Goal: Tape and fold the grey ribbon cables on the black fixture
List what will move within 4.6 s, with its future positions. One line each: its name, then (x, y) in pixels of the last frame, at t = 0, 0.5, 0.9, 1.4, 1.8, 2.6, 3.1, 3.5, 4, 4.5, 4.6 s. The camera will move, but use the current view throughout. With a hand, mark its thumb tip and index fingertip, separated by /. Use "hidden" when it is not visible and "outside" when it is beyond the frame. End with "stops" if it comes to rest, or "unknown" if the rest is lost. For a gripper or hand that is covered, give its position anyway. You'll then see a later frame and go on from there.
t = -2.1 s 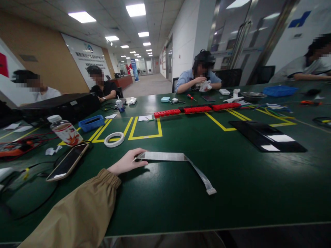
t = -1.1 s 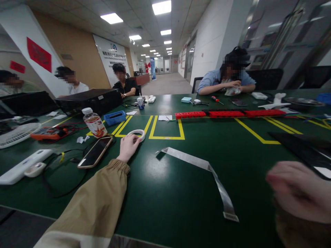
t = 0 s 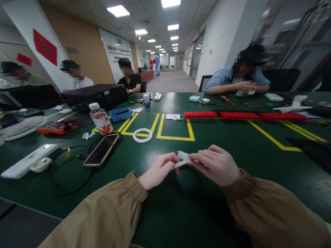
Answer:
white tape roll: (181, 165) (184, 164) (182, 165) (182, 167) (182, 169) (190, 172) (180, 171) (177, 174) (144, 129) (141, 133) (142, 133)
short strip of white tape: hidden hidden hidden hidden hidden hidden (185, 170) (184, 174) (189, 166) (208, 139) (212, 141)
left hand: (174, 163)/(180, 168) (181, 164)/(187, 172) (177, 167)/(184, 174) (179, 166)/(185, 174) (181, 169)/(191, 171) (187, 169)/(194, 182) (184, 167)/(188, 180) (182, 168)/(181, 184) (145, 130)/(144, 139) (147, 139)/(146, 139) (148, 140)/(146, 139)
right hand: (192, 159)/(191, 158) (194, 158)/(190, 155) (191, 161)/(190, 159) (192, 160)/(190, 158) (193, 157)/(190, 155) (205, 151)/(200, 137) (190, 167)/(188, 170) (192, 175)/(187, 176) (206, 173)/(197, 172) (211, 148)/(208, 139) (212, 149)/(210, 140)

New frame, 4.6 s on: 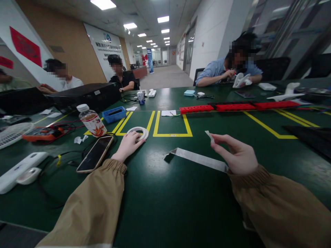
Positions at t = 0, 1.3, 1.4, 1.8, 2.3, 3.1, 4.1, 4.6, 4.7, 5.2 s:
grey ribbon cable: (209, 163) (209, 163) (209, 163) (209, 163) (194, 163) (195, 159) (200, 158) (199, 161) (199, 163) (207, 165)
short strip of white tape: (209, 136) (210, 142) (212, 145) (200, 148) (197, 153) (196, 155) (196, 157) (195, 152) stops
left hand: (144, 139)/(142, 138) (144, 138)/(142, 140) (143, 139)/(142, 141) (165, 144)/(167, 141) (183, 162)/(185, 161) (181, 157)/(183, 158) (182, 156)/(183, 158) (184, 157)/(183, 160) (184, 159)/(184, 161) (182, 158)/(189, 165)
right hand: (211, 144)/(208, 135) (209, 148)/(210, 142) (208, 149)/(211, 146) (199, 156)/(203, 151) (196, 159)/(193, 143) (196, 162)/(194, 148) (198, 161)/(195, 156) (193, 162)/(194, 158) (193, 161)/(197, 163) (199, 153)/(207, 163)

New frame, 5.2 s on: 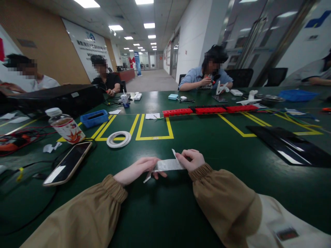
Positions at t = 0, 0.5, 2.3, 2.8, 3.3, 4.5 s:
grey ribbon cable: (174, 165) (174, 154) (174, 154) (175, 160) (177, 164) (180, 162)
black glossy fixture plate: (288, 145) (288, 145) (288, 145) (286, 140) (285, 138) (179, 146)
short strip of white tape: (174, 154) (162, 143) (155, 147) (156, 149) (157, 151) (159, 149)
left hand: (159, 160)/(166, 166) (146, 149)/(146, 157) (151, 163)/(159, 153) (151, 165)/(161, 164) (151, 166)/(160, 167) (154, 165)/(161, 152)
right hand: (177, 153)/(184, 163) (184, 153)/(183, 154) (223, 133)/(225, 131) unknown

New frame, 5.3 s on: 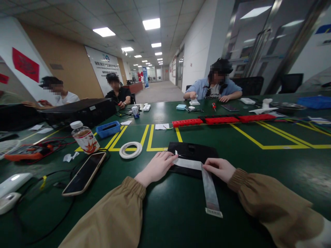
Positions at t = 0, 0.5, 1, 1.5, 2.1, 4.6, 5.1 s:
grey ribbon cable: (195, 165) (195, 165) (195, 164) (195, 165) (195, 167) (281, 143) (290, 150)
black glossy fixture plate: (192, 156) (192, 156) (192, 156) (192, 156) (192, 158) (289, 147) (292, 160)
short strip of white tape: (176, 154) (176, 153) (176, 153) (176, 153) (177, 155) (265, 134) hidden
left hand: (173, 163)/(179, 156) (177, 166)/(178, 156) (184, 164)/(179, 151) (183, 173)/(180, 157) (182, 173)/(178, 170) (175, 170)/(180, 168) (169, 165)/(172, 165)
right hand: (202, 165)/(205, 171) (202, 165)/(205, 171) (202, 165)/(205, 171) (202, 165)/(205, 171) (196, 168)/(195, 156) (265, 143)/(282, 142) (183, 208)/(171, 199)

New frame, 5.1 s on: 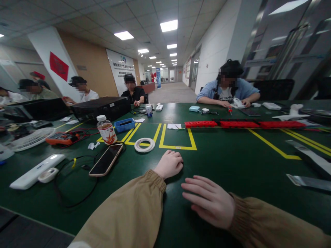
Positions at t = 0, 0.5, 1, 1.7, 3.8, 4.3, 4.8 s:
grey ribbon cable: (317, 157) (317, 157) (317, 157) (317, 157) hidden hidden (261, 99)
left hand: (181, 163)/(183, 163) (182, 163)/(186, 162) (182, 164)/(187, 161) (182, 164)/(186, 161) (182, 164)/(186, 161) (182, 164)/(186, 161) (189, 168)/(189, 162)
right hand: (194, 202)/(182, 192) (195, 214)/(183, 200) (195, 212)/(183, 199) (196, 205)/(184, 190) unknown

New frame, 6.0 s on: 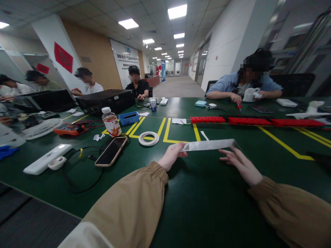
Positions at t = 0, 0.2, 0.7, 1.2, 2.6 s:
grey ribbon cable: (220, 144) (228, 147) (238, 152) (238, 153) (220, 153)
short strip of white tape: (205, 136) (208, 138) (206, 143) (204, 143) (200, 140)
left hand: (186, 142)/(190, 147) (188, 144)/(191, 149) (173, 134)/(187, 146) (191, 149)/(193, 152) unknown
right hand: (228, 154)/(225, 146) (241, 147)/(240, 147) (240, 152)/(244, 156) (239, 152)/(239, 159) (234, 157)/(228, 150)

